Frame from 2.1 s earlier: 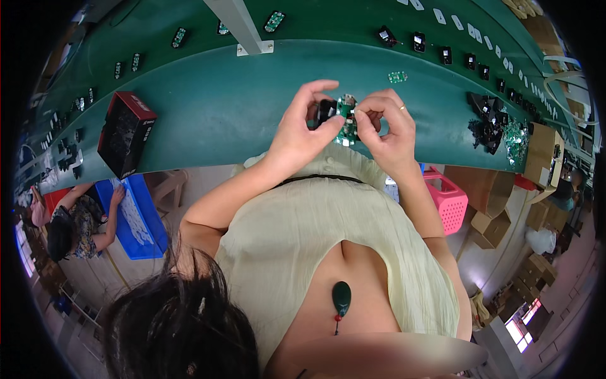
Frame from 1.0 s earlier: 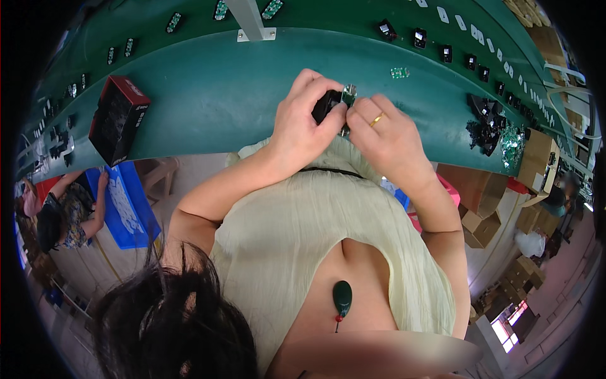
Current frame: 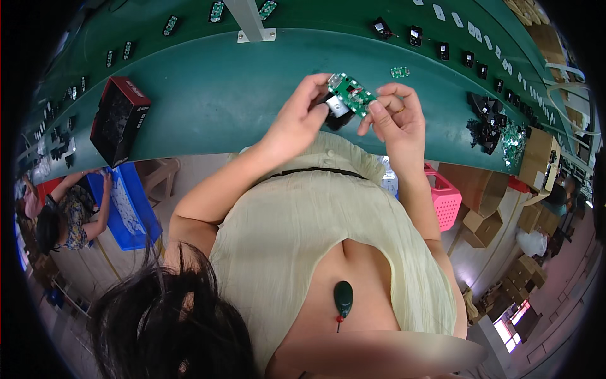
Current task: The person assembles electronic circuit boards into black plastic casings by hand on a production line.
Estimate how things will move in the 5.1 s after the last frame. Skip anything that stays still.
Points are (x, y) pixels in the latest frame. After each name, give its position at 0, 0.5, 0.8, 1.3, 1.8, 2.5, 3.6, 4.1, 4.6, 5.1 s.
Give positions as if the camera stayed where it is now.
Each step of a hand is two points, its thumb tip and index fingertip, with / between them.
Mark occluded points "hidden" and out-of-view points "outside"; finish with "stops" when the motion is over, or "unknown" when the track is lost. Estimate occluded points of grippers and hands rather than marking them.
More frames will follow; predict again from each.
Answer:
black plastic casing: (336, 110) (337, 105) (333, 99) (346, 101) (342, 93) (328, 26) (297, 6) stops
green circuit board: (351, 95) (333, 130) (341, 122) (346, 101) (341, 93) (328, 26) (297, 6) stops
black plastic casing: (381, 27) (381, 27) (381, 27) (381, 27) (381, 27) (381, 27) (379, 34) (442, 41) (396, 106) (389, 153)
green circuit board: (400, 72) (400, 72) (400, 72) (400, 72) (400, 72) (400, 72) (394, 76) (381, 69) (358, 146) (382, 110)
left hand: (332, 101)/(335, 76) (345, 112)/(349, 98) (337, 106)/(336, 90) (334, 97)/(340, 83) (339, 90)/(335, 76) (324, 28)/(319, 27) (316, 83)/(317, 84) (331, 76)/(334, 75) (328, 78)/(329, 70) (337, 91)/(337, 78)
right hand: (375, 103)/(384, 89) (357, 134)/(359, 121) (356, 134)/(349, 122) (357, 109)/(358, 101) (349, 100)/(354, 78) (365, 44)/(386, 28) (396, 84)/(397, 69) (380, 77)/(381, 77) (359, 158)/(359, 149) (379, 122)/(387, 103)

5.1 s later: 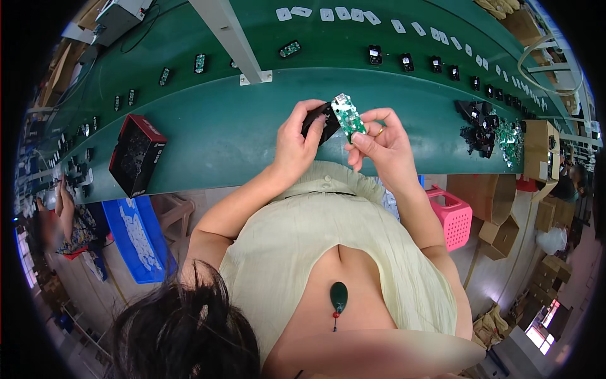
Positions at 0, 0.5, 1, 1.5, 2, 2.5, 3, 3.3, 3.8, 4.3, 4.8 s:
black plastic casing: (321, 122) (325, 129) (322, 130) (322, 122) (321, 124) (322, 125) (315, 126) (312, 127) (312, 127) (316, 110) (321, 112)
green circuit board: (348, 117) (338, 120) (337, 123) (338, 119) (336, 121) (338, 123) (329, 118) (325, 119) (324, 122) (327, 106) (319, 125)
left hand: (322, 116)/(321, 105) (333, 122)/(334, 111) (334, 123)/(334, 112) (335, 122)/(337, 115) (335, 121)/(339, 122) (340, 130)/(341, 123) (332, 134)/(330, 116) (331, 134)/(327, 117) (331, 135)/(330, 124) (332, 125)/(328, 102) (326, 120)/(332, 109)
right hand: (357, 134)/(363, 117) (347, 140)/(352, 123) (347, 124)/(346, 119) (351, 122)/(356, 120) (347, 131)/(350, 126) (351, 127)/(354, 123) (353, 137)/(354, 130) (352, 139)/(351, 128) (349, 147)/(345, 134) (343, 133)/(352, 105) (344, 143)/(350, 124)

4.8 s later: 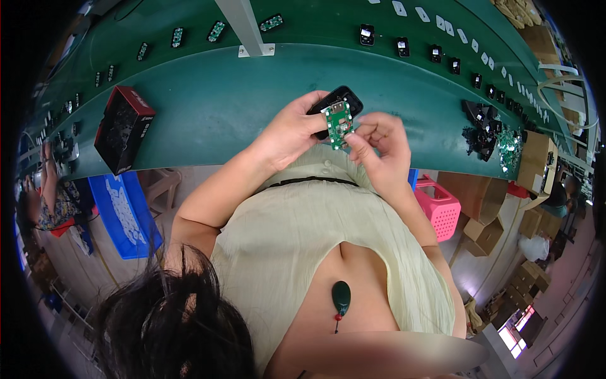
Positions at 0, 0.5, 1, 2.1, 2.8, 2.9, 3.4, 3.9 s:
black plastic casing: (338, 105) (325, 103) (338, 103) (289, 30) (278, 26) stops
green circuit board: (339, 125) (340, 115) (339, 99) (290, 29) (278, 26) stops
left hand: (335, 108)/(342, 96) (331, 107)/(330, 92) (335, 106)/(332, 88) (288, 30)/(295, 32) (429, 109)/(431, 104) (435, 112)/(438, 108) (431, 117)/(436, 114) (432, 117)/(437, 114)
right hand: (352, 136)/(362, 116) (351, 123)/(352, 116) (348, 114)/(347, 102) (380, 117)/(377, 112) (490, 153)/(492, 165) (496, 146)/(499, 161) (497, 131)/(508, 141) (502, 139)/(507, 148)

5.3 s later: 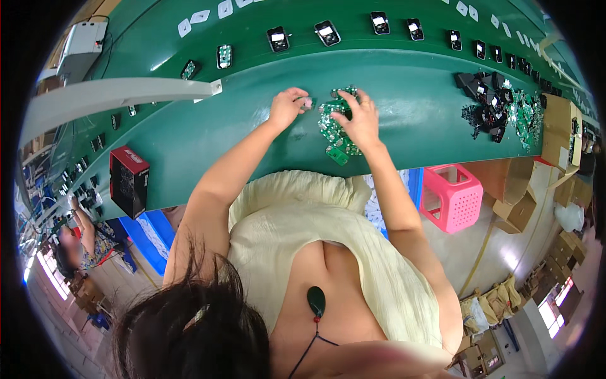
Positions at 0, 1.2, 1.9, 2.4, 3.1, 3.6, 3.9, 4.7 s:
bunch of green circuit boards: (338, 125) (258, 163) stops
black plastic casing: (277, 39) (286, 55) (266, 141) (245, 155) (256, 163) (247, 168) (245, 176) (249, 174)
green circuit board: hidden (345, 108) (274, 101) (243, 157) (255, 161) (254, 167) (257, 181) (259, 178)
left hand: (305, 101)/(308, 96) (280, 58)/(273, 52) (260, 143)/(268, 134) (243, 147)/(246, 144) (243, 159)/(254, 147) (249, 162)/(252, 144) (252, 168)/(250, 159) (259, 182)/(257, 155)
right hand: (336, 113)/(342, 91) (333, 116)/(334, 115) (276, 119)/(277, 115) (263, 170)/(262, 151) (271, 172)/(267, 155) (262, 161)/(261, 156) (279, 169)/(270, 165) (273, 169)/(270, 165)

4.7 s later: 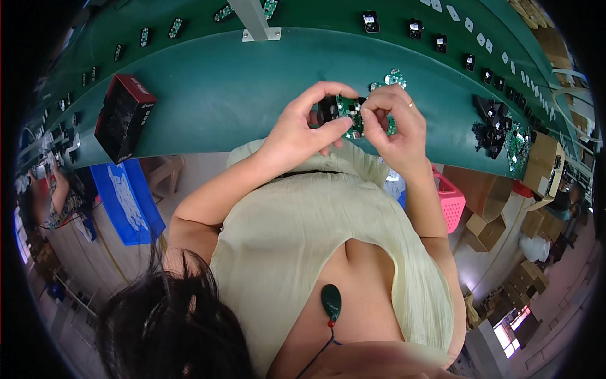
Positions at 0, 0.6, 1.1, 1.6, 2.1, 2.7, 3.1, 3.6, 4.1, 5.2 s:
black plastic casing: (333, 111) (325, 115) (326, 115) (326, 114) (321, 96) (331, 115) (330, 103) (319, 101) (322, 77) (293, 4)
green circuit board: (349, 117) (346, 111) (345, 107) (343, 106) (340, 90) (323, 126) (330, 121) (321, 100) (324, 73) (293, 4)
black plastic casing: (370, 22) (370, 22) (370, 22) (370, 22) (370, 22) (370, 22) (370, 22) (370, 22) (370, 22) (343, 22)
left hand: (350, 120)/(352, 94) (339, 116)/(332, 96) (339, 116)/(335, 94) (338, 113)/(334, 92) (334, 104)/(327, 84) (327, 104)/(337, 96) (331, 105)/(336, 88) (321, 96)/(326, 75) (335, 76)/(330, 64) (304, 40)/(298, 44)
right hand: (368, 112)/(373, 105) (364, 116)/(370, 111) (362, 116)/(369, 112) (358, 116)/(363, 111) (346, 102)/(354, 86) (349, 132)/(357, 115) (347, 128)/(342, 117) (344, 108)/(339, 98) (344, 87)/(343, 70) (337, 28)/(342, 21)

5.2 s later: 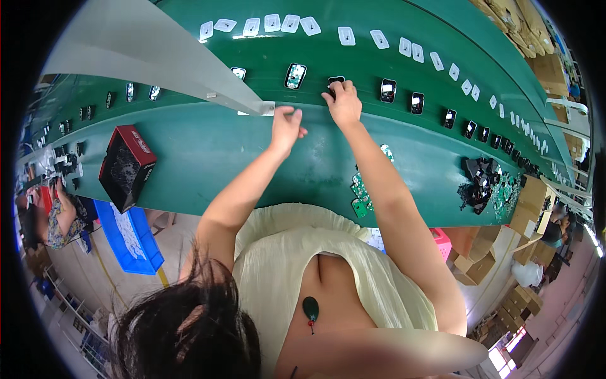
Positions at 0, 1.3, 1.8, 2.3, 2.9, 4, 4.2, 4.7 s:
black plastic casing: (336, 85) (304, 194) (307, 207) (318, 233) (310, 232) (310, 239) (311, 239) (306, 233)
green circuit board: hidden (379, 155) (324, 218) (330, 210) (325, 225) (329, 233) (330, 231) (325, 232)
left hand: (296, 108)/(291, 110) (308, 186)/(304, 175) (313, 193)/(321, 187) (320, 207)/(327, 198) (325, 211)/(324, 196) (326, 216)/(329, 210) (327, 223)/(332, 212) (320, 219)/(323, 208)
right hand: (330, 92)/(335, 85) (378, 162)/(381, 158) (337, 230)/(343, 217) (340, 218)/(347, 208) (328, 229)/(329, 224) (337, 217)/(341, 217) (343, 219)/(348, 218) (340, 234)/(341, 237)

